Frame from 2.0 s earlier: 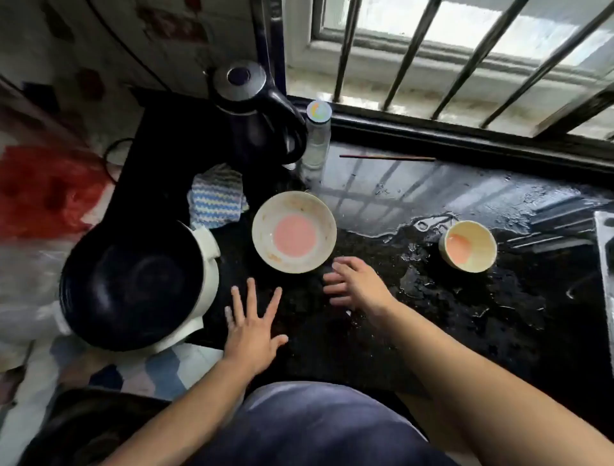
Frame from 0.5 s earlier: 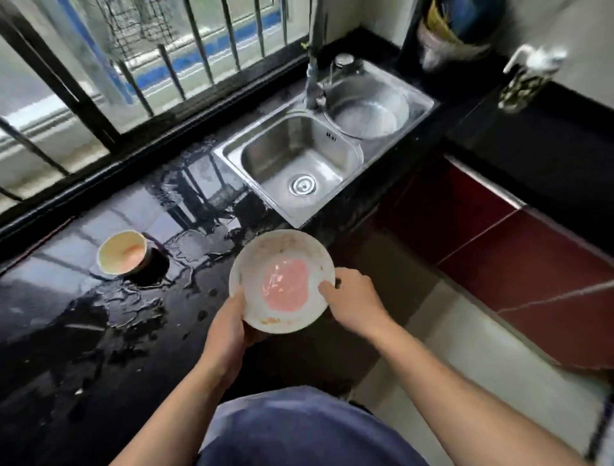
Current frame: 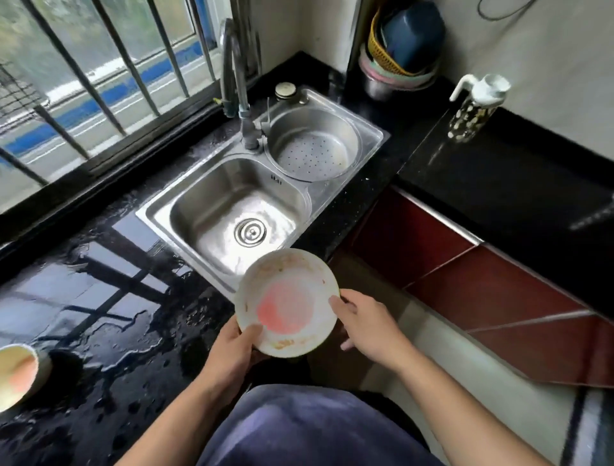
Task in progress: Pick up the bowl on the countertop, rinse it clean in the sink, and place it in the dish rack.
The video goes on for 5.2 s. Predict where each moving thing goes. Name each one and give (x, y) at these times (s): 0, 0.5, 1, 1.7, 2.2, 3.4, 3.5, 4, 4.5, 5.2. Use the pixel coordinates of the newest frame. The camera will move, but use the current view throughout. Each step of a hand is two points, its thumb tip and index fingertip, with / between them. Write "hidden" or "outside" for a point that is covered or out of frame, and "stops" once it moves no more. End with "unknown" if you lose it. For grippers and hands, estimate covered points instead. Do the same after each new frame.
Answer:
white ceramic bowl: (287, 303) (274, 214) (248, 175) (241, 185) (242, 186) (243, 202) (244, 203) (245, 205) stops
left hand: (261, 332)/(268, 315) (263, 233)/(259, 229) (252, 201)/(246, 187) (248, 204)/(240, 194) (250, 203)/(242, 202) (255, 219)/(241, 219) (255, 221)/(241, 220) (257, 224)/(244, 223) stops
right hand: (333, 296)/(327, 297) (319, 163)/(314, 156) (268, 131)/(270, 126) (248, 150)/(234, 153) (254, 191)/(249, 188) (256, 188)/(243, 197) (259, 180)/(245, 185) (256, 198)/(248, 205) (251, 192)/(245, 199) (246, 193)/(240, 201)

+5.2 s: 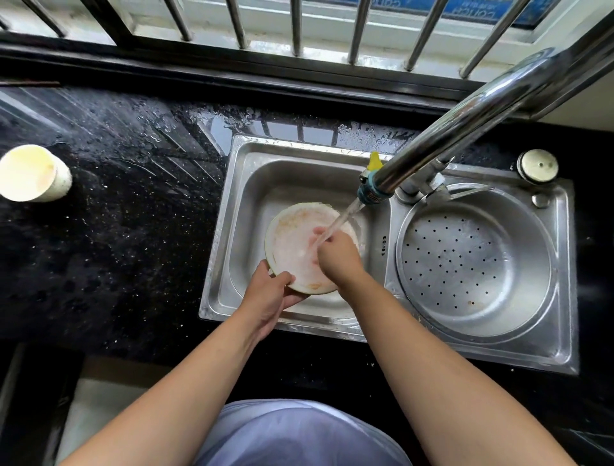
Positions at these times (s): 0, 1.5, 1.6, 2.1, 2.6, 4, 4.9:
white ceramic bowl: (311, 247) (312, 244) (314, 243) (316, 243) (325, 241) (363, 233) (461, 269)
left hand: (293, 281)/(288, 261) (295, 278)/(290, 257) (295, 277)/(290, 256) (299, 272)/(294, 257) (308, 257)/(295, 250) (360, 247)/(353, 255) (425, 260)/(444, 256)
right hand: (322, 244)/(312, 240) (329, 248)/(322, 238) (349, 239)/(342, 223) (455, 186)/(450, 182) (362, 257)/(358, 238) (370, 198)/(357, 197) (450, 298)/(449, 303)

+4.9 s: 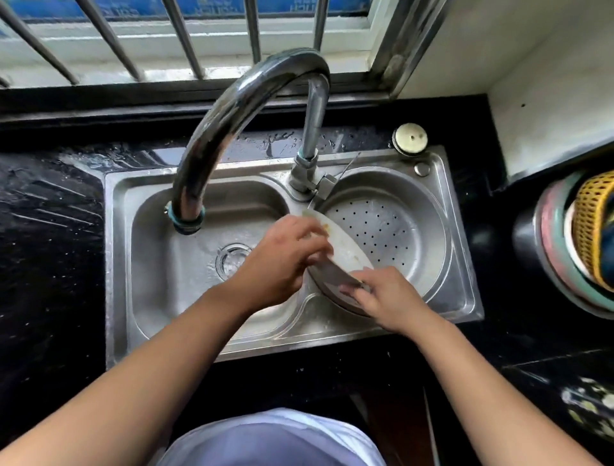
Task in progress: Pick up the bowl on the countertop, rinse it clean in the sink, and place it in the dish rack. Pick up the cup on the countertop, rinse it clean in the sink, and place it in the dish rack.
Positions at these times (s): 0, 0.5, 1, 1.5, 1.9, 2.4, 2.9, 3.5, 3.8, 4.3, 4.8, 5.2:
white ceramic bowl: (338, 259) (331, 245) (337, 245) (339, 250) (336, 256) stops
left hand: (310, 258)/(326, 249) (317, 323)/(295, 283) (304, 323)/(293, 284) (210, 363)/(214, 338) outside outside outside outside outside outside outside outside
right hand: (346, 287)/(349, 290) (331, 258)/(331, 272) (320, 259)/(335, 282) (316, 271)/(317, 276) (269, 311)/(276, 291) outside outside outside outside outside outside outside

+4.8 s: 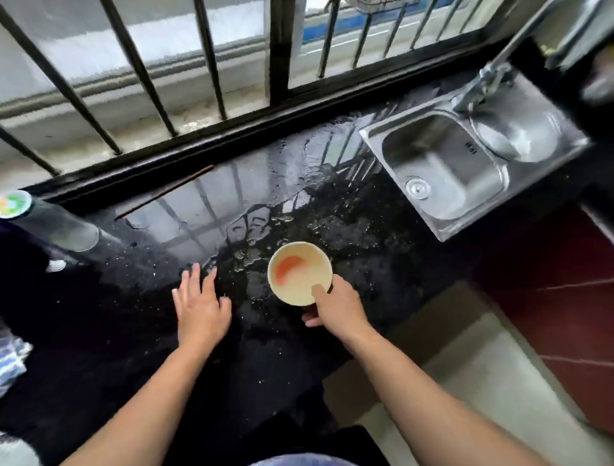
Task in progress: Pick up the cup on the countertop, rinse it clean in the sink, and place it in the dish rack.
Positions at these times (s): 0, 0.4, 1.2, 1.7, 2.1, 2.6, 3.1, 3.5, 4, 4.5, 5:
small cream cup: (299, 274) (437, 380) (579, 275) (548, 150) (505, 120) (483, 119) (476, 117) (477, 126) (478, 128) (475, 132) (467, 139)
metal faucet lever: (480, 91) (480, 91) (480, 91) (480, 91) (480, 91) (480, 91) (509, 75) stops
left hand: (223, 298)/(213, 276) (353, 387)/(358, 378) (571, 263)/(555, 274) (530, 155)/(525, 153) (500, 135)/(498, 129) (484, 133)/(475, 134) (475, 129)/(470, 131) (471, 143)/(460, 146) (474, 143)/(461, 146) (474, 147)/(458, 151) (472, 147)/(453, 154)
right hand: (318, 287)/(315, 285) (451, 403)/(442, 397) (588, 290)/(572, 288) (574, 135)/(546, 152) (498, 70)/(493, 91) (485, 89)/(476, 101) (499, 89)/(489, 104) (501, 123)/(489, 122) (499, 121)/(485, 123) (497, 124)/(483, 130) (496, 121)/(483, 115)

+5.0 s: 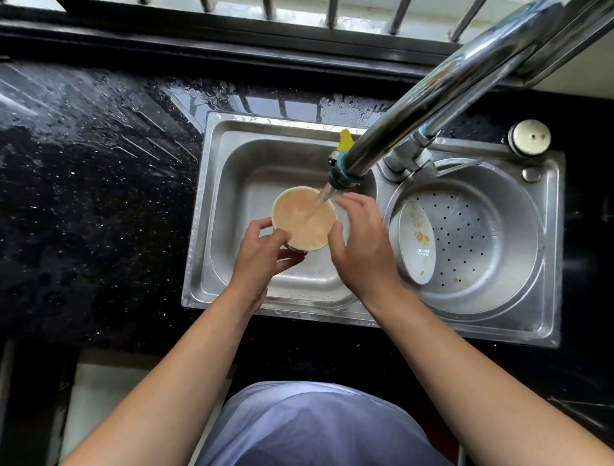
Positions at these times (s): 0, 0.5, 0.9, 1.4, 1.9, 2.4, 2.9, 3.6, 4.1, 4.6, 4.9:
small cream cup: (304, 219) (306, 217) (309, 219) (308, 222) (311, 223) (311, 223) (309, 221) (313, 225) (323, 241) (337, 241) (392, 244)
left hand: (287, 236)/(282, 226) (292, 234)/(283, 222) (291, 238)/(285, 221) (291, 240)/(283, 222) (293, 240)/(284, 224) (293, 240)/(285, 223) (292, 238)/(282, 222) (295, 230)/(293, 232) (290, 217)/(310, 254) (319, 223)/(309, 228) (360, 245)/(363, 243)
right hand: (339, 224)/(337, 203) (302, 231)/(292, 224) (328, 227)/(311, 226) (330, 230)/(307, 223) (331, 228)/(313, 229) (330, 228)/(312, 232) (419, 193)/(404, 183) (406, 211)/(409, 181) (330, 239)/(342, 228) (365, 235)/(318, 257) (423, 229)/(391, 237)

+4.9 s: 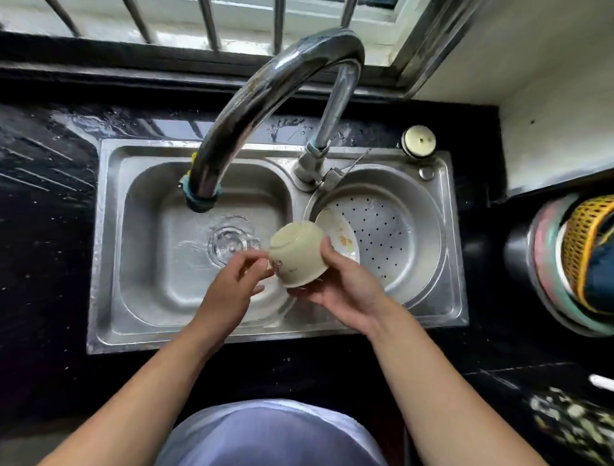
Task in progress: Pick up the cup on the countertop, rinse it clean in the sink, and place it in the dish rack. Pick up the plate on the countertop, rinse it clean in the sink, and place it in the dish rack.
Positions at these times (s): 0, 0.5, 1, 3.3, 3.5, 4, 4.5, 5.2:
small cream cup: (298, 254) (383, 195) (382, 188) hidden hidden hidden hidden outside
left hand: (266, 259)/(271, 256) (338, 330)/(306, 277) (335, 328)/(306, 276) outside outside outside outside outside
right hand: (321, 236)/(299, 246) (384, 186)/(375, 198) (369, 178)/(363, 193) outside outside outside outside outside

